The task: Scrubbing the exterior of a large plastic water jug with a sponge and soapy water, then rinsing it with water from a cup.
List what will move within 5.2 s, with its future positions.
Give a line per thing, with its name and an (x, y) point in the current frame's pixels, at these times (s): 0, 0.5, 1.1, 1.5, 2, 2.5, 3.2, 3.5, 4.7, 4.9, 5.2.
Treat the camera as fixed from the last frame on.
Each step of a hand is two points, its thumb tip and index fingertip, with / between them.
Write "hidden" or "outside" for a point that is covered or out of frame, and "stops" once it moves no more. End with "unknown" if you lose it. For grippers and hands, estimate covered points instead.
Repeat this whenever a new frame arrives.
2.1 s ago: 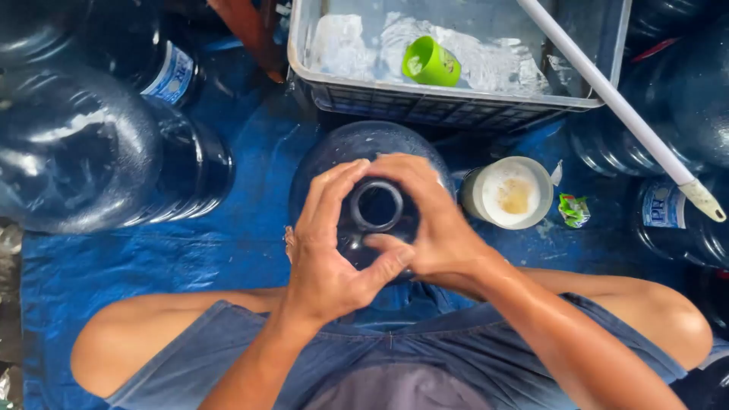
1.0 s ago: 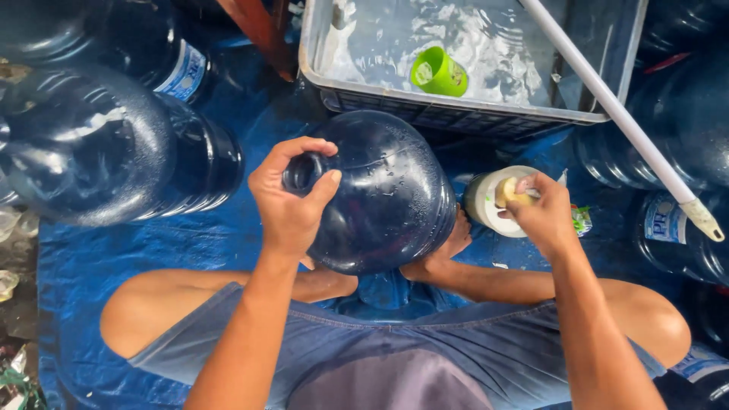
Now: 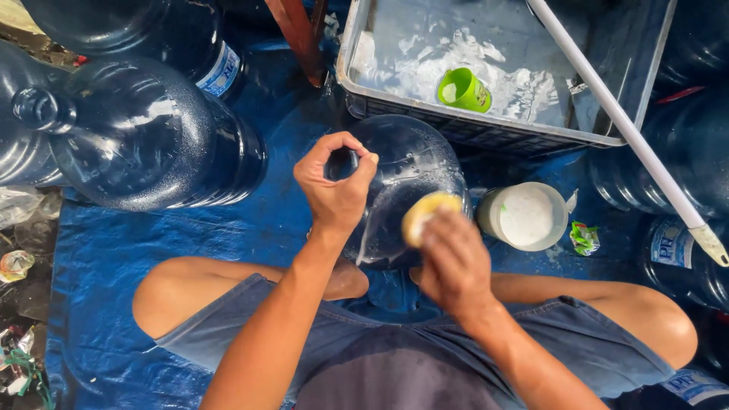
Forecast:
large blue plastic water jug: (393, 191) (401, 196) (392, 199) (386, 200) (385, 200) (385, 207) (387, 204) (390, 204) (382, 193) (382, 194) (382, 200)
yellow sponge: (431, 218) (442, 205) (435, 229) (417, 225) (424, 230) (404, 178) (432, 199) (441, 230) (409, 244) (430, 213) (443, 219)
left hand: (372, 154)/(361, 153) (393, 163)/(382, 160) (365, 161)/(354, 158) (354, 159)/(341, 153) (349, 161)/(332, 149) (382, 176)/(388, 158) (374, 161)/(383, 129) (370, 173)/(373, 167) (329, 147)/(327, 143) (334, 149)/(331, 146) (344, 178)/(330, 175)
right hand: (420, 248)/(419, 230) (434, 221)/(424, 211) (428, 251)/(413, 240) (425, 252)/(397, 245) (426, 272)/(408, 245) (410, 194)/(396, 175) (440, 236)/(420, 199) (444, 267)/(433, 240) (408, 261)/(393, 249) (429, 233)/(416, 219) (444, 239)/(432, 223)

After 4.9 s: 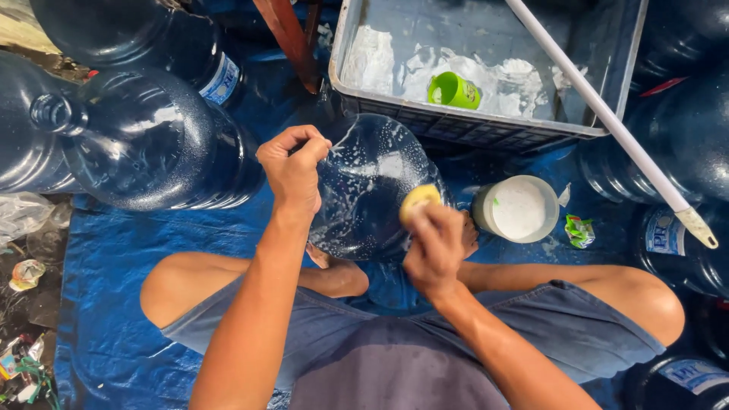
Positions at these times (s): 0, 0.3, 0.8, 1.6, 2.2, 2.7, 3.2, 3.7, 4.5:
large blue plastic water jug: (374, 190) (374, 196) (382, 196) (384, 200) (368, 189) (372, 190) (373, 193) (366, 198) (364, 202)
yellow sponge: (419, 205) (431, 209) (437, 186) (378, 157) (398, 188) (430, 185) (416, 188) (403, 211) (378, 216)
left hand: (327, 150)/(323, 146) (337, 177)/(324, 175) (352, 192)/(342, 187) (364, 166)/(357, 165) (326, 143)/(316, 129) (348, 137)/(337, 129) (344, 137)/(336, 128) (336, 150)/(326, 137) (340, 163)/(329, 150)
right hand: (421, 226)/(408, 212) (435, 230)/(422, 215) (434, 199)/(423, 190) (388, 160)/(373, 157) (399, 209)/(392, 210) (440, 198)/(426, 185) (419, 202)/(398, 193) (402, 228)/(385, 220) (387, 247)/(355, 237)

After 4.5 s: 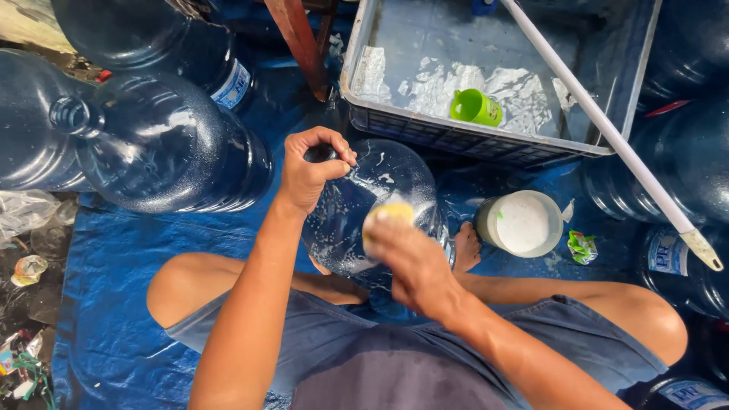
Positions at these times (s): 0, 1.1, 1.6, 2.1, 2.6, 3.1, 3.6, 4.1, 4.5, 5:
large blue plastic water jug: (374, 208) (366, 223) (366, 217) (374, 216) (376, 209) (374, 210) (379, 209) (382, 212) (384, 208) (374, 212)
yellow sponge: (388, 224) (389, 168) (374, 173) (431, 204) (424, 185) (399, 215) (356, 225) (367, 238) (399, 241) (404, 236)
left hand: (351, 168)/(341, 155) (351, 173)/(339, 162) (351, 149)/(355, 129) (359, 158)/(347, 149) (354, 174)/(331, 165) (348, 176)/(329, 164) (355, 173)/(337, 162) (353, 166)/(355, 145) (328, 147)/(308, 115) (342, 177)/(324, 155)
right hand: (397, 256)/(364, 245) (392, 171)/(388, 163) (387, 191)/(369, 183) (439, 223)/(430, 209) (433, 209)/(410, 195) (415, 258)/(380, 238) (379, 277)/(339, 253) (394, 285)/(352, 261) (398, 263)/(382, 257) (409, 268)/(390, 254)

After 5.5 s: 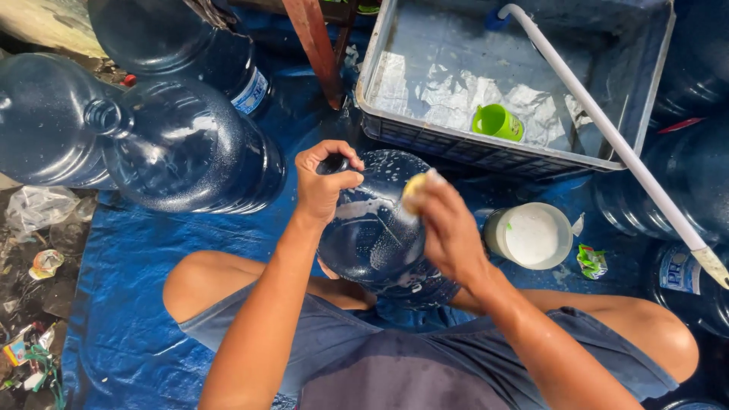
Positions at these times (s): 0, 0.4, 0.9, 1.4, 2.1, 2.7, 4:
large blue plastic water jug: (385, 225) (383, 229) (381, 225) (384, 219) (394, 217) (391, 222) (395, 213)
yellow sponge: (417, 190) (387, 175) (377, 184) (410, 237) (410, 246) (420, 186) (440, 209)
left hand: (365, 179)/(351, 160) (365, 161)/(355, 159) (358, 155)/(357, 157) (358, 158)/(360, 150) (359, 161)/(351, 150) (367, 176)/(355, 166) (370, 166)/(365, 157)
right hand: (427, 207)/(406, 196) (395, 180)/(381, 175) (385, 197)/(383, 202) (413, 257)/(403, 260) (412, 255)/(396, 257) (420, 199)/(410, 194) (450, 236)/(431, 219)

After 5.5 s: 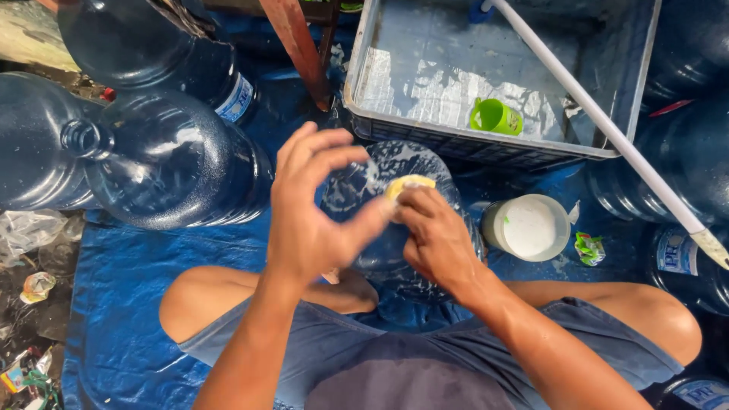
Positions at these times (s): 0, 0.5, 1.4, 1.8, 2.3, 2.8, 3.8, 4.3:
yellow sponge: (409, 191) (403, 190) (402, 191) (402, 191) (435, 198) (435, 190) (519, 220) (494, 207)
left hand: (386, 205)/(364, 163) (285, 389)/(273, 369) (106, 392)/(188, 301) (287, 255)/(299, 247) (357, 152)/(357, 158) (327, 133)/(333, 139) (325, 156)/(316, 158) (305, 166)/(286, 164)
right hand: (412, 236)/(394, 220) (410, 225)/(387, 208) (412, 223)/(387, 207) (411, 225)/(386, 206) (455, 221)/(426, 209) (444, 216)/(426, 197) (504, 228)/(515, 219) (525, 213)/(542, 201)

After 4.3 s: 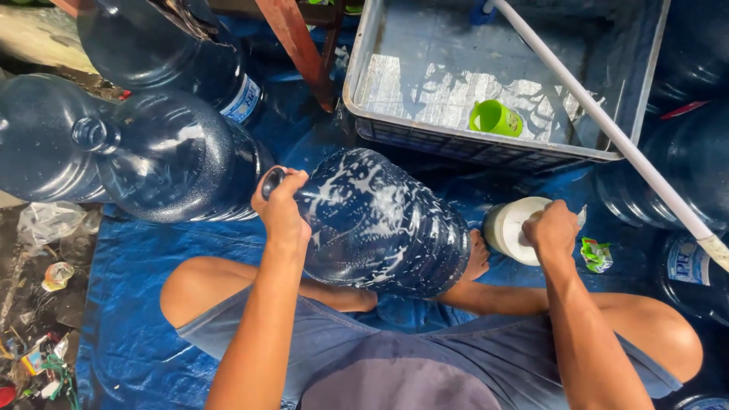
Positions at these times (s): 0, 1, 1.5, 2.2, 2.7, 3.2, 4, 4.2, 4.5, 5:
large blue plastic water jug: (377, 223) (376, 217) (375, 201) (379, 227) (375, 223) (382, 221) (380, 213) (379, 212) stops
yellow sponge: (499, 215) (401, 164) (401, 195) (421, 182) (419, 214) (419, 201) (408, 197) (415, 231) (403, 193) (404, 192)
left hand: (305, 174)/(286, 172) (311, 174)/(293, 171) (293, 161)/(272, 164) (333, 208)/(314, 190) (301, 174)/(270, 176) (324, 192)/(300, 178) (309, 169)/(286, 164) (305, 170)/(282, 166) (306, 166)/(281, 160) (302, 159)/(281, 161)
right hand: (530, 223)/(548, 211) (409, 178)/(394, 154) (404, 219)/(396, 196) (423, 189)/(412, 178) (422, 235)/(424, 201) (423, 227)/(420, 186) (409, 223)/(410, 183) (398, 266)/(411, 220) (401, 219)/(402, 179) (397, 220)/(401, 178)

